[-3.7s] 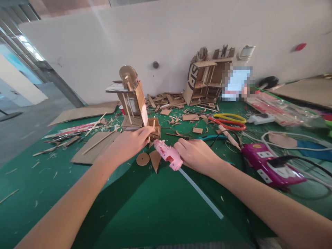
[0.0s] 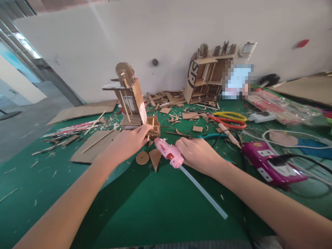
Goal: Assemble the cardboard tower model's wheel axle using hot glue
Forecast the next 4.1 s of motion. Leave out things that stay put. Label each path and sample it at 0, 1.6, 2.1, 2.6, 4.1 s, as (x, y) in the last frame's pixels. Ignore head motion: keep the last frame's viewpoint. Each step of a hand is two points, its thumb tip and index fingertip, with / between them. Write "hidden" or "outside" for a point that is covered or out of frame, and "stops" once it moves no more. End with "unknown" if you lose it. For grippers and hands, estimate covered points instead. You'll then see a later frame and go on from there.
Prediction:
pink hot glue gun: (170, 153) (176, 107) (170, 111) stops
wooden axle stick with cardboard wheel: (151, 130) (147, 130) (147, 130) (147, 130) (139, 137)
left hand: (146, 138)/(150, 128) (135, 128)/(142, 117) unknown
right hand: (180, 150)/(182, 152) (174, 113)/(177, 113) (169, 118)/(178, 114) (170, 126)/(171, 126) (148, 137)/(144, 135)

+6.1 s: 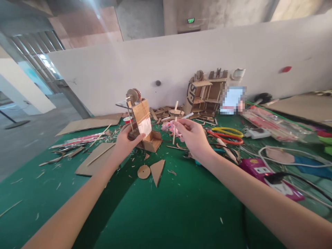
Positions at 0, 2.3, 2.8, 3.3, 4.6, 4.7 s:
wooden axle stick with cardboard wheel: (175, 122) (185, 134) (179, 136) (175, 139) (161, 144) (162, 141)
right hand: (174, 122)/(171, 126) (185, 131)/(183, 134) (179, 137)/(178, 139) (176, 141)/(174, 144) (175, 147)/(173, 148) (175, 147)/(172, 148)

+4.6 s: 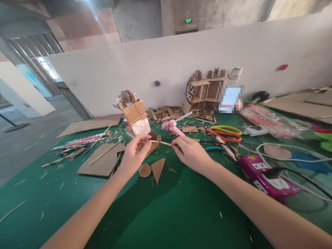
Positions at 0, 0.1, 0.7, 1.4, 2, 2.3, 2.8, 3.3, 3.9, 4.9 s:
pink hot glue gun: (172, 127) (172, 127) (172, 127) (172, 127) (181, 130) (181, 145) (178, 148) stops
wooden axle stick with cardboard wheel: (161, 142) (162, 140) (158, 145) (148, 157) (150, 155) stops
left hand: (152, 142)/(151, 139) (152, 141)/(150, 134) (152, 141)/(152, 136) (143, 135)/(151, 134) (147, 137)/(148, 140) stops
right hand: (175, 145)/(173, 147) (174, 146)/(172, 147) (166, 154)/(164, 155) (178, 135)/(181, 134) (181, 144)/(182, 143) (179, 152)/(175, 153) (176, 155)/(170, 148) (175, 156)/(170, 148) (175, 156)/(173, 153) (177, 155)/(176, 153)

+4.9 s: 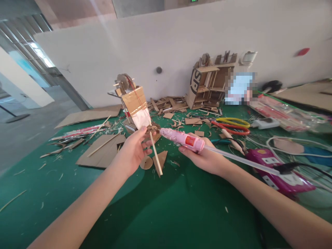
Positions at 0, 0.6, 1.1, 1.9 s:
pink hot glue gun: (185, 140) (196, 121) (193, 120) (218, 111)
wooden axle stick with cardboard wheel: (154, 147) (157, 139) (159, 132) (168, 135)
left hand: (147, 128)/(152, 128) (148, 129)/(146, 123) (150, 129)/(148, 122) (160, 146)/(161, 133)
right hand: (181, 148)/(180, 146) (184, 132)/(185, 133) (176, 141)/(182, 136) (190, 127)/(195, 128)

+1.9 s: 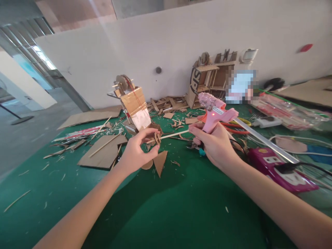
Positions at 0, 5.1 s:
wooden axle stick with cardboard wheel: (168, 136) (159, 139)
left hand: (159, 146)/(160, 133) (158, 148)/(157, 122)

